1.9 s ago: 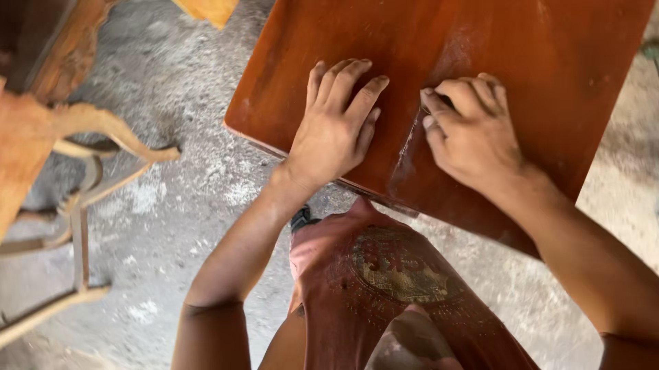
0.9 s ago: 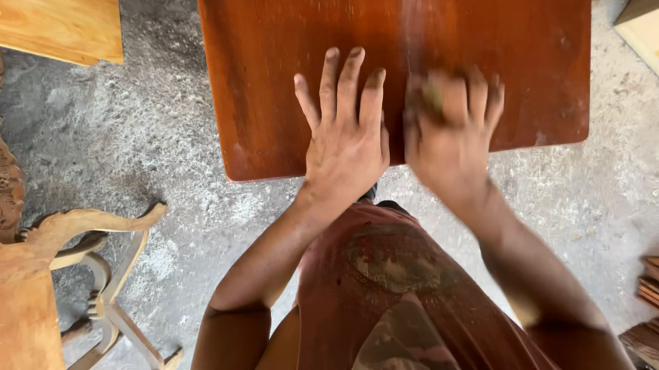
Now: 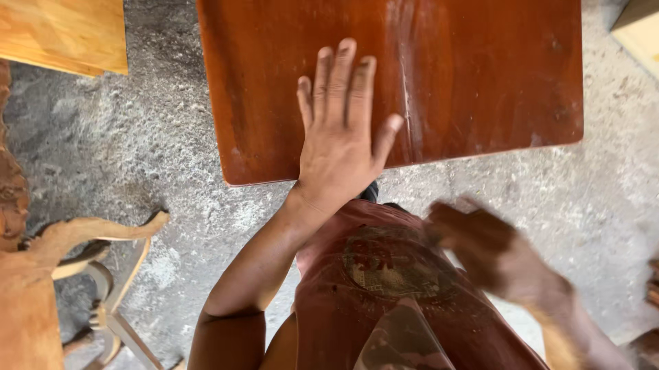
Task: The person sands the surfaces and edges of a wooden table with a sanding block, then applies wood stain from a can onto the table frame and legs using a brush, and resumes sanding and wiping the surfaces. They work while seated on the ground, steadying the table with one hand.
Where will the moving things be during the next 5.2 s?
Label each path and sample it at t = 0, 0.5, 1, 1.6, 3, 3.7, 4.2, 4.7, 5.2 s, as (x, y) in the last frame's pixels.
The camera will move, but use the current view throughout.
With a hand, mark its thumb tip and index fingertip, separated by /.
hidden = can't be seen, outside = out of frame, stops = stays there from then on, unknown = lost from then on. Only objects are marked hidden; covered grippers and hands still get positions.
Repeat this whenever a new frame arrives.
folded piece of sandpaper: (432, 197) (431, 234) (389, 151) (379, 160) (378, 193) (403, 149) (398, 146) (404, 146) (394, 152)
left hand: (398, 121)/(372, 61) (420, 234)/(422, 206) (399, 146)/(395, 135) (397, 150)/(392, 138) (377, 180)/(371, 170) (363, 121)/(355, 100) stops
right hand: (448, 222)/(427, 238) (444, 224)/(441, 229) (531, 162)/(529, 132) (521, 125)/(508, 118) (382, 194)/(380, 195) (393, 148)/(403, 141) (393, 146)/(399, 136) (393, 151)/(401, 141) (389, 154)/(397, 146)

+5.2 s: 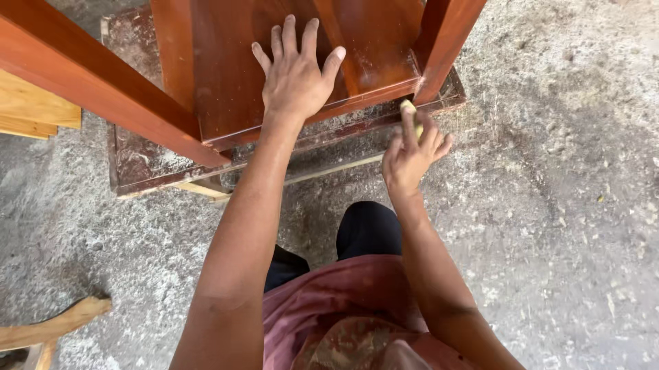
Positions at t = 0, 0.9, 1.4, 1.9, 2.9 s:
folded piece of sandpaper: (412, 117) (362, 105) (372, 103) (391, 61) (386, 10)
left hand: (339, 56)/(312, 24) (342, 51)/(313, 18) (344, 47)/(312, 17) (339, 41)/(311, 15) (347, 39)/(317, 14)
right hand: (403, 124)/(413, 101) (349, 130)/(364, 98) (352, 127)/(361, 100) (395, 73)/(390, 53) (399, 44)/(390, 20)

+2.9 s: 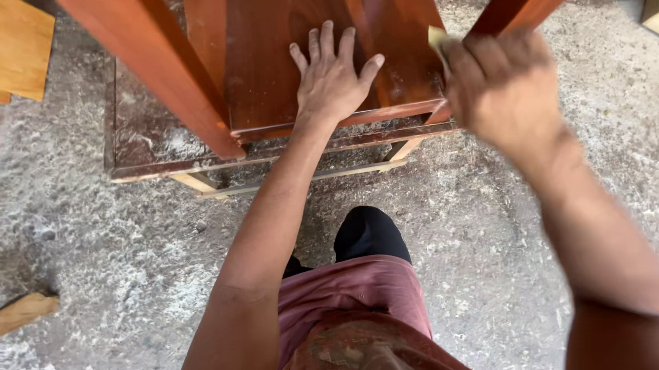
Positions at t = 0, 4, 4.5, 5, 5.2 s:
folded piece of sandpaper: (440, 43) (279, 131) (254, 157) (266, 183) (300, 216)
right hand: (446, 74)/(442, 52) (282, 159)/(265, 143) (253, 162)/(248, 141) (266, 160)/(275, 164) (280, 197)/(301, 184)

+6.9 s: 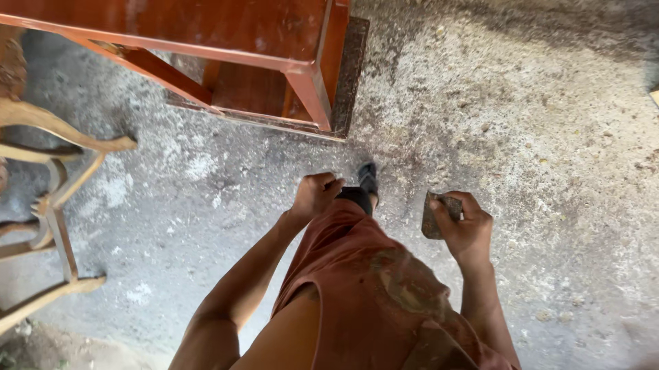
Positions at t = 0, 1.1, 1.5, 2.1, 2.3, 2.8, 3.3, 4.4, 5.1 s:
folded piece of sandpaper: (439, 215) (349, 66) (319, 95) (385, 66) (386, 49) hidden hidden hidden hidden
left hand: (342, 180)/(329, 189) (310, 95)/(302, 100) (305, 92)/(297, 98) (298, 82)/(287, 88) (300, 83)/(275, 93) (350, 179)/(361, 184) (286, 187)/(273, 184) (176, 45)/(152, 24) (174, 52)/(145, 29)
right hand: (436, 203)/(446, 197) (343, 86)/(336, 87) (320, 112)/(306, 117) (377, 89)/(367, 91) (374, 73)/(365, 72) (358, 143)/(344, 149) (283, 195)/(267, 186) (282, 122)/(294, 117) (285, 130)/(294, 124)

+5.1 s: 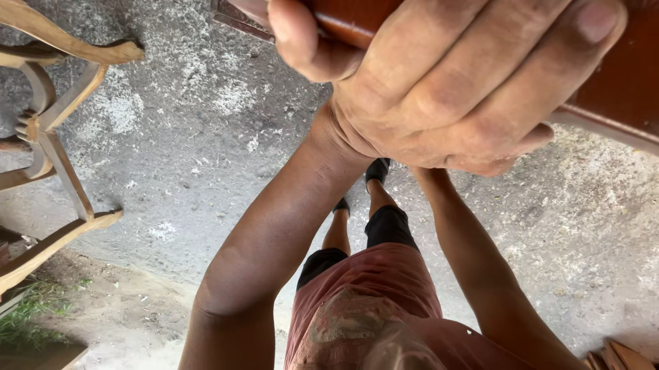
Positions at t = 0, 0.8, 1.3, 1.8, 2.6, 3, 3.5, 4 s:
folded piece of sandpaper: hidden hidden hidden (417, 182) (216, 167) (150, 96) outside outside
left hand: (573, 90)/(553, 20) (570, 88)/(551, 61) (507, 93)/(500, 79) (433, 94)/(465, 52) (210, 179)/(203, 174) (145, 105)/(137, 94) outside outside
right hand: (410, 97)/(417, 87) (423, 82)/(429, 69) (431, 84)/(435, 69) (404, 179)/(407, 165) (222, 172)/(217, 159) (168, 107)/(164, 89) outside outside

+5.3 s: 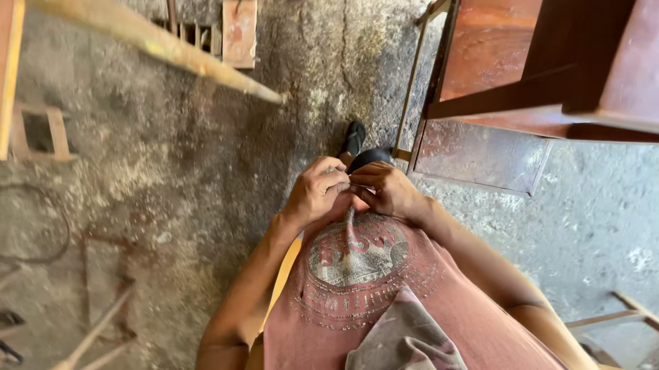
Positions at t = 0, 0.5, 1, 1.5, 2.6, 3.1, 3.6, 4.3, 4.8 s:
folded piece of sandpaper: (350, 181) (372, 59) (436, 46) (395, 72) (384, 299) outside outside outside outside
left hand: (345, 184)/(344, 181) (370, 74)/(371, 65) (393, 14)/(396, 12) outside (390, 278)/(399, 287) (510, 355)/(515, 358) outside outside outside
right hand: (356, 193)/(350, 182) (377, 84)/(376, 75) (423, 69)/(428, 66) (379, 93)/(385, 94) (369, 286)/(377, 288) outside outside outside outside

